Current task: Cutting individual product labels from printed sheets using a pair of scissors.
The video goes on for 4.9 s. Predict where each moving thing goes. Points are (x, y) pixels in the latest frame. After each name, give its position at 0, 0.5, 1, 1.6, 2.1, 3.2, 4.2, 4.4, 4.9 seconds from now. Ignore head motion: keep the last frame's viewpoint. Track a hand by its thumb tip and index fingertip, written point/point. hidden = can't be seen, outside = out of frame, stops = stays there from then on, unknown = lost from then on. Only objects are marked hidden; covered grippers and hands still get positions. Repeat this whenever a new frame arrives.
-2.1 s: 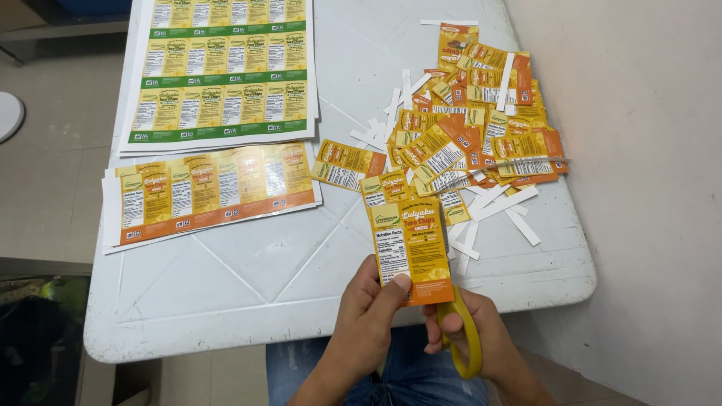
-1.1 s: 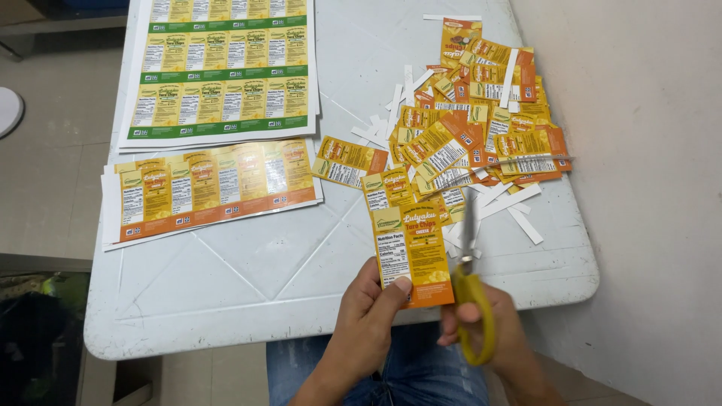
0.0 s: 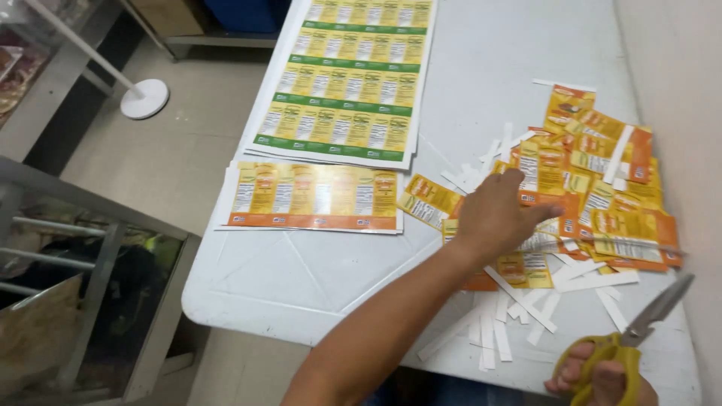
yellow-handled scissors: (626, 342) (619, 345) (528, 363) (591, 394) (569, 328) (512, 364) (508, 364) stops
strip of yellow-orange labels: (314, 196) (306, 199) (307, 198) (296, 197) (305, 225) (359, 247) (356, 255) stops
left hand: (563, 207)/(522, 187) (241, 217)/(226, 218) (239, 217)/(209, 205) (219, 214)/(221, 215) (198, 236)/(207, 253) (379, 274)/(364, 241) (377, 283)/(359, 249) (378, 284)/(360, 250) (377, 285)/(365, 253)
right hand: (606, 362)/(577, 354) (599, 363)/(575, 353) (515, 387)/(513, 391) outside (543, 358)/(528, 335) outside/(478, 377) outside/(475, 376) (513, 405)/(474, 375) (503, 399)/(477, 377)

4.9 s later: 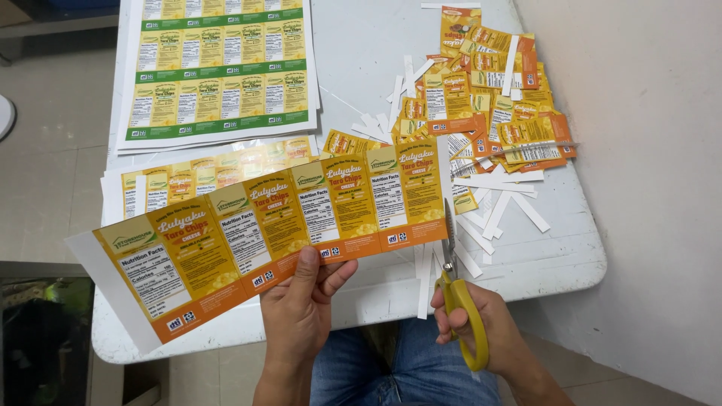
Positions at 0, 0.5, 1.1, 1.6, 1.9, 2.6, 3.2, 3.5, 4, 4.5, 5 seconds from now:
yellow-handled scissors: (452, 282) (453, 279) (453, 280) (452, 279) (450, 280) (451, 280) (457, 275) (459, 260) (439, 300) (420, 303) (422, 294)
strip of yellow-orange labels: (275, 230) (279, 230) (285, 244) (283, 245) (282, 249) (287, 260) (289, 264) (289, 261) (287, 221) (296, 214) (313, 229)
left hand: (309, 252)/(290, 223) (312, 252)/(289, 224) (318, 265)/(290, 238) (318, 267)/(291, 240) (315, 269)/(287, 243) (318, 278)/(288, 251) (321, 283)/(289, 254) (319, 278)/(289, 253) (320, 237)/(301, 213) (326, 235)/(312, 211) (342, 247)/(335, 221)
right hand: (455, 317)/(431, 306) (446, 314)/(434, 308) (458, 313)/(431, 303) (445, 313)/(432, 305) (433, 311)/(431, 307) (437, 307)/(428, 299) (433, 297)/(430, 290) (446, 295)/(448, 292) (456, 339)/(415, 324) (431, 339)/(398, 324) (430, 327)/(399, 312)

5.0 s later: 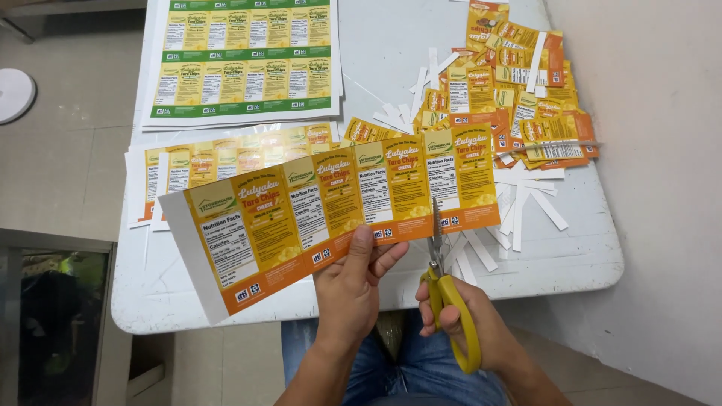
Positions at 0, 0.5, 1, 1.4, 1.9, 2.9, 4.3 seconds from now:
strip of yellow-orange labels: (335, 212) (333, 213) (333, 213) (332, 215) (332, 214) (333, 214) (340, 240)
left hand: (364, 230)/(356, 206) (363, 231)/(352, 205) (363, 231)/(358, 210) (364, 232)/(352, 208) (363, 233)/(352, 207) (363, 236)/(355, 211) (375, 258)/(381, 246)
right hand: (449, 313)/(414, 300) (450, 315)/(413, 300) (450, 315)/(413, 300) (450, 316)/(412, 300) (443, 314)/(415, 301) (427, 315)/(418, 302) (447, 310)/(419, 297)

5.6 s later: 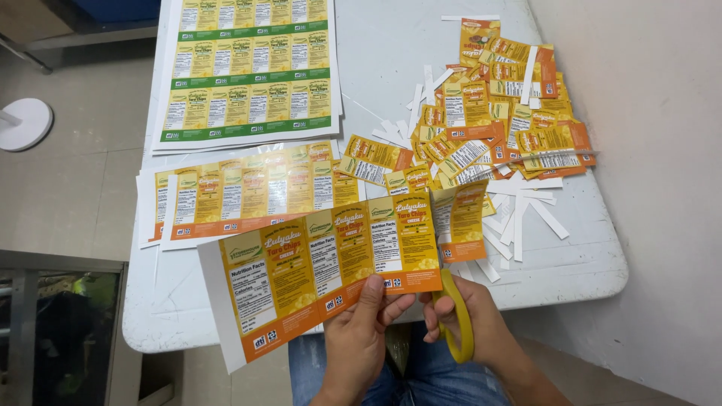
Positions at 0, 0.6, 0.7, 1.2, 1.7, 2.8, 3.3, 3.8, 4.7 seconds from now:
yellow-handled scissors: (447, 280) (436, 262) (442, 259) (454, 292) (435, 304) (431, 297) (432, 295) stops
strip of yellow-orange labels: (325, 268) (304, 285) (310, 289) (323, 212) (347, 210) (366, 222) (368, 222) (369, 221) (373, 227)
single yellow-orange label: (460, 222) (459, 104) stops
left hand: (375, 280)/(366, 257) (355, 296)/(349, 281) (362, 303)/(339, 280) (337, 240)/(344, 224) (363, 237)/(365, 217) (382, 246)/(400, 238) (382, 245)/(395, 232) (383, 245)/(399, 233) (389, 256)/(403, 246)
right hand: (441, 304)/(414, 287) (404, 301)/(413, 281) (408, 296)/(419, 281) (467, 331)/(424, 312) (439, 334)/(413, 321) (436, 330)/(410, 316) (436, 329)/(412, 318) (430, 328)/(414, 319) (437, 328)/(417, 318)

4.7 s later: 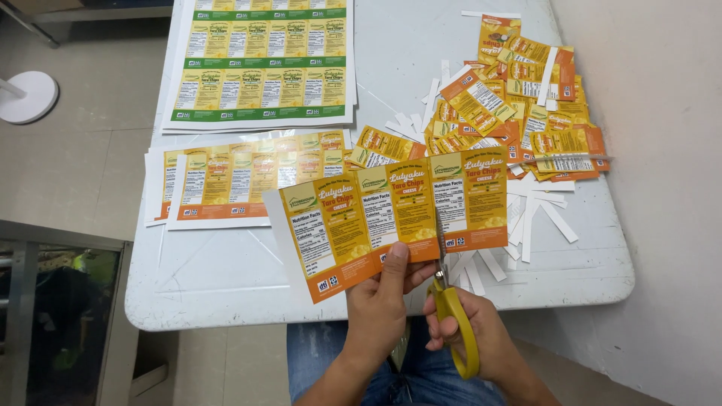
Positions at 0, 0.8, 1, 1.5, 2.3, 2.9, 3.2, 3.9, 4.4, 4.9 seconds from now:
yellow-handled scissors: (443, 289) (444, 289) (449, 286) (446, 287) (451, 276) (457, 232) (502, 182) (533, 152) (474, 218) (444, 313)
strip of yellow-orange labels: (386, 218) (387, 222) (388, 230) (384, 235) (366, 246) (339, 231) (327, 235) (280, 234) (381, 241) (366, 192)
single yellow-orange label: hidden hidden hidden (477, 214) (473, 217) (427, 195) (426, 206) (456, 170) stops
left hand: (401, 247)/(414, 238) (402, 249)/(412, 235) (407, 259)/(414, 246) (408, 261)/(412, 250) (407, 267)/(411, 258) (377, 252)/(372, 233) (360, 270)/(358, 231) (316, 263)/(309, 232) (369, 270)/(360, 251) (360, 227)/(354, 205)
right hand: (445, 322)/(423, 312) (440, 321)/(425, 314) (452, 317)/(425, 310) (442, 319)/(425, 312) (446, 299)/(426, 299) (461, 251)/(436, 264) (452, 226)/(456, 195) (487, 166)/(503, 163) (435, 261)/(453, 244) (470, 364)/(423, 328)

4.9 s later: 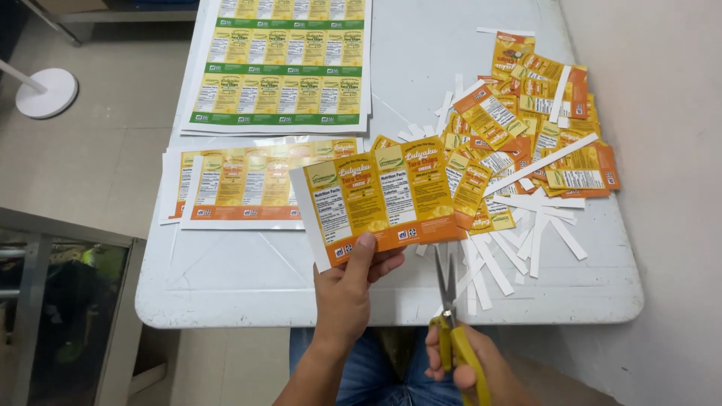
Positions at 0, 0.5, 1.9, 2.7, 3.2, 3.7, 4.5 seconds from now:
yellow-handled scissors: (449, 325) (440, 310) (437, 306) (439, 304) (442, 303) (449, 301) (452, 298)
strip of yellow-orange labels: (378, 201) (405, 214) (417, 218) (422, 229) (427, 234) (427, 246) (419, 253)
left hand: (371, 235)/(364, 214) (395, 249)/(396, 231) (407, 253)/(414, 245) (413, 260)/(415, 246) (419, 269)/(413, 255) (424, 278)/(429, 272) (430, 284)/(436, 287)
right hand: (475, 377)/(427, 339) (454, 353)/(418, 330) (437, 339)/(419, 331) (447, 339)/(423, 329) (437, 332)/(425, 328) (452, 335)/(432, 331) (451, 329)/(436, 329)

